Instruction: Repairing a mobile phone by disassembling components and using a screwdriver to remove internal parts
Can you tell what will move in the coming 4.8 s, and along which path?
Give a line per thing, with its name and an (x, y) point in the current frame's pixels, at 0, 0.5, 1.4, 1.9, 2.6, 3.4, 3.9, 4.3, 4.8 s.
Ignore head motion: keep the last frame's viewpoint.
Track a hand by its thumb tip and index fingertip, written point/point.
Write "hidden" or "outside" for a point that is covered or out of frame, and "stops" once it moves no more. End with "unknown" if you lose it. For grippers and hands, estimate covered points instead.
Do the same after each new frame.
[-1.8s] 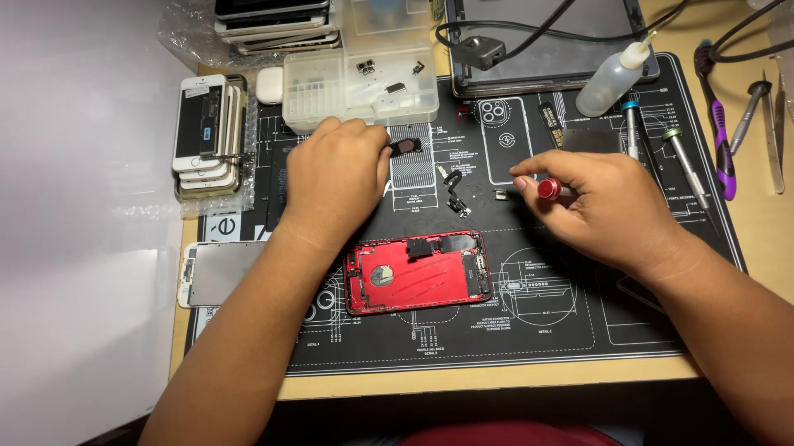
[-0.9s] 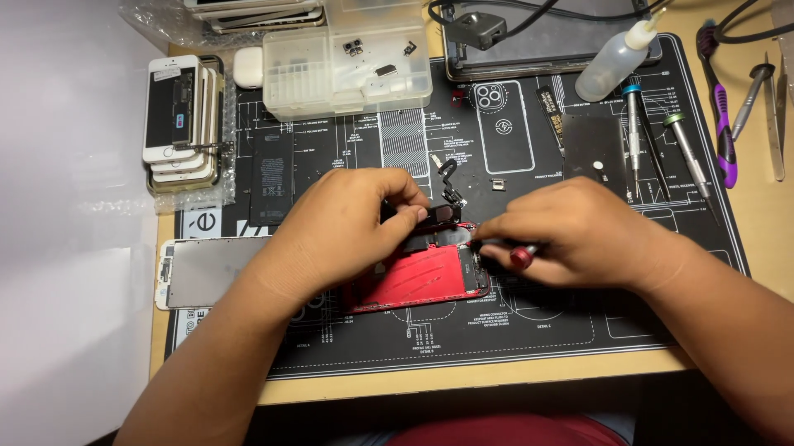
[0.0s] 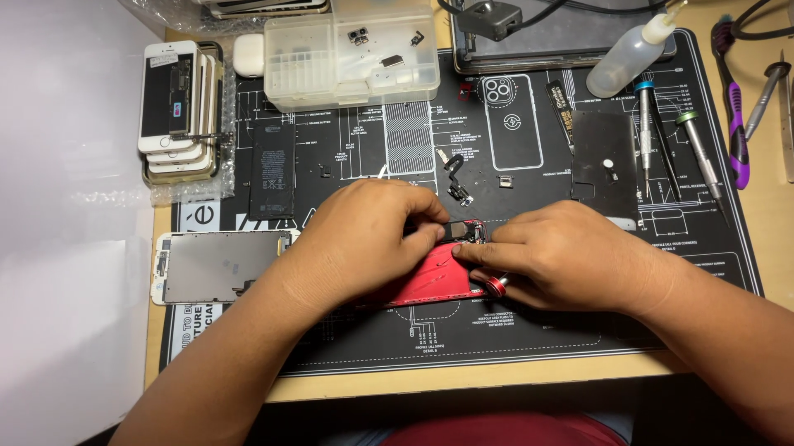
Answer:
silver screwdriver with red cap: (499, 284) (496, 282) (498, 279) (500, 278) (501, 276) (552, 206) (533, 232) (521, 252) (514, 254)
left hand: (437, 229)/(443, 226) (428, 243)/(446, 226) (434, 242)/(447, 223) stops
right hand: (489, 277)/(456, 249) (490, 280)/(456, 250) (494, 281)/(453, 253) (499, 278)/(456, 252) (503, 280)/(459, 252) (523, 210)/(503, 189) (518, 232)/(488, 220) (514, 252)/(473, 235) (517, 257)/(475, 231)

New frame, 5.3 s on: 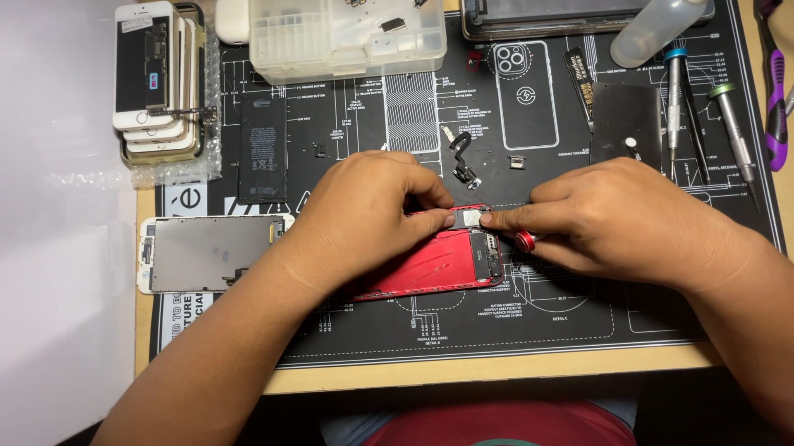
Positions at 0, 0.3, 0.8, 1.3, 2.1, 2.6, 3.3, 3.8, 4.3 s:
silver screwdriver with red cap: (527, 240) (562, 215) (535, 233) (515, 242) (516, 237) (521, 238) (518, 238) stops
left hand: (445, 215)/(448, 209) (449, 217)/(448, 211) (452, 218)/(447, 212) (451, 218)/(447, 209) (449, 308)/(439, 233) (433, 309)/(454, 231) (435, 314)/(452, 221) (439, 293)/(453, 220) (434, 293)/(456, 217)
right hand: (527, 241)/(483, 218) (544, 204)/(502, 187) (532, 231)/(495, 212) (518, 244)/(482, 216) (521, 241)/(481, 217) (527, 243)/(483, 217) (522, 244)/(486, 218) stops

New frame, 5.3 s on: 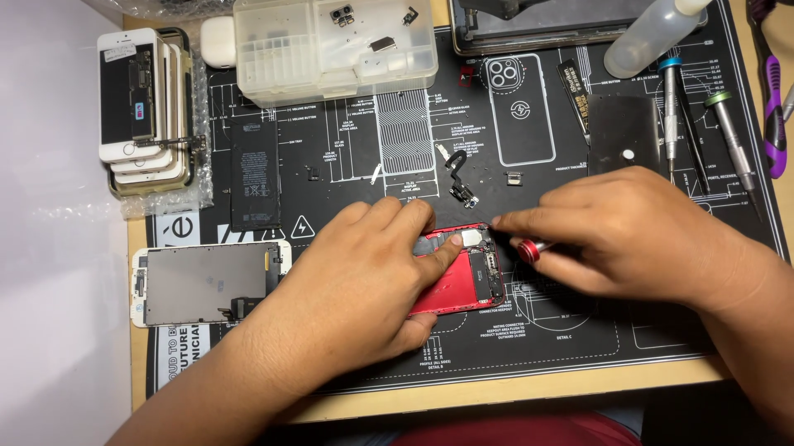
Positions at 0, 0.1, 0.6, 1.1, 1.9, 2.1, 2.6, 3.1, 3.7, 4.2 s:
silver screwdriver with red cap: (537, 248) (531, 258) (649, 202) (555, 94) (568, 93) (579, 114) (540, 147) (542, 145) (549, 156) (531, 217)
right hand: (527, 249)/(497, 224) (529, 259)/(495, 230) (629, 207)/(574, 192) (535, 101)/(531, 86) (546, 105)/(569, 38) (567, 118)/(633, 35) (534, 149)/(570, 81) (536, 147)/(575, 78) (536, 167)/(597, 89) (513, 230)/(571, 176)

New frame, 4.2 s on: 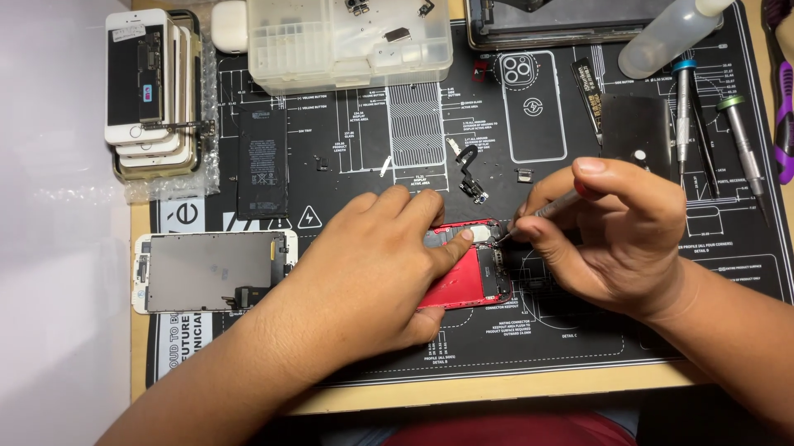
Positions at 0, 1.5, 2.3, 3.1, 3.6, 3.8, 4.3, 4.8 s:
silver screwdriver with red cap: (546, 212) (540, 162) (531, 167) (530, 166) (533, 168) (539, 172) (524, 243) (526, 249)
right hand: (526, 225)/(590, 171) (531, 163)/(566, 92) (518, 173)/(548, 100) (517, 173)/(549, 97) (520, 177)/(556, 97) (523, 185)/(564, 107) (528, 249)/(537, 233) (519, 263)/(534, 241)

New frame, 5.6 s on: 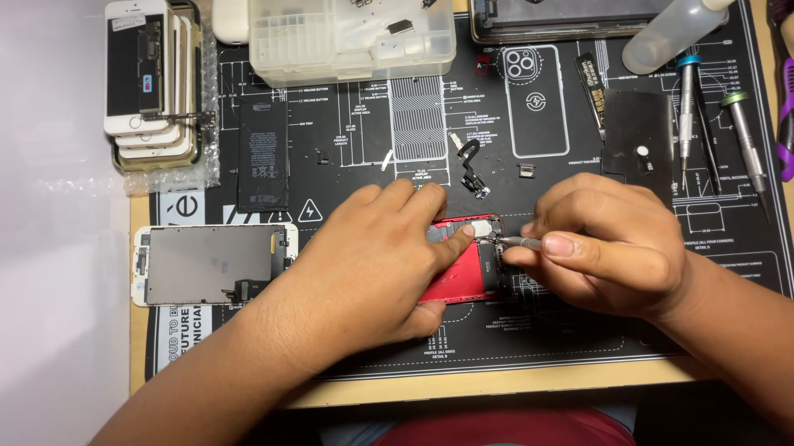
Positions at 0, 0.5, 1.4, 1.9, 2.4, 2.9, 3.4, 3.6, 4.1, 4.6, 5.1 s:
silver screwdriver with red cap: (533, 244) (535, 245) (583, 80) (549, 77) (567, 71) (586, 124) (560, 125) (557, 132) (556, 136) (555, 126) (558, 122)
right hand: (516, 252)/(546, 241) (539, 251)/(548, 237) (582, 84)/(658, 35) (543, 86)/(561, 68) (562, 75)/(588, 60) (586, 105)/(650, 40) (547, 111)/(596, 45) (541, 115)/(591, 49) (527, 119)/(586, 64) (542, 113)/(594, 57) (551, 106)/(595, 53)

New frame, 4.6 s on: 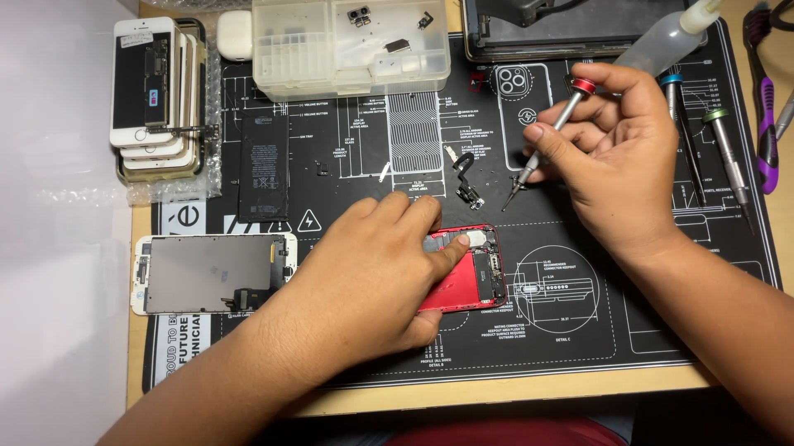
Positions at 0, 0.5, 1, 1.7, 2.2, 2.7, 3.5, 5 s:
silver screwdriver with red cap: (546, 142) (548, 139) (548, 139) (554, 141) (550, 196) (542, 196) (522, 228) (508, 230)
right hand: (533, 130)/(581, 78) (541, 123)/(582, 75) (542, 123)/(583, 74) (545, 127)/(596, 73) (520, 215)/(580, 160) (513, 218)/(568, 162) (527, 231)/(544, 220) (509, 241)/(529, 225)

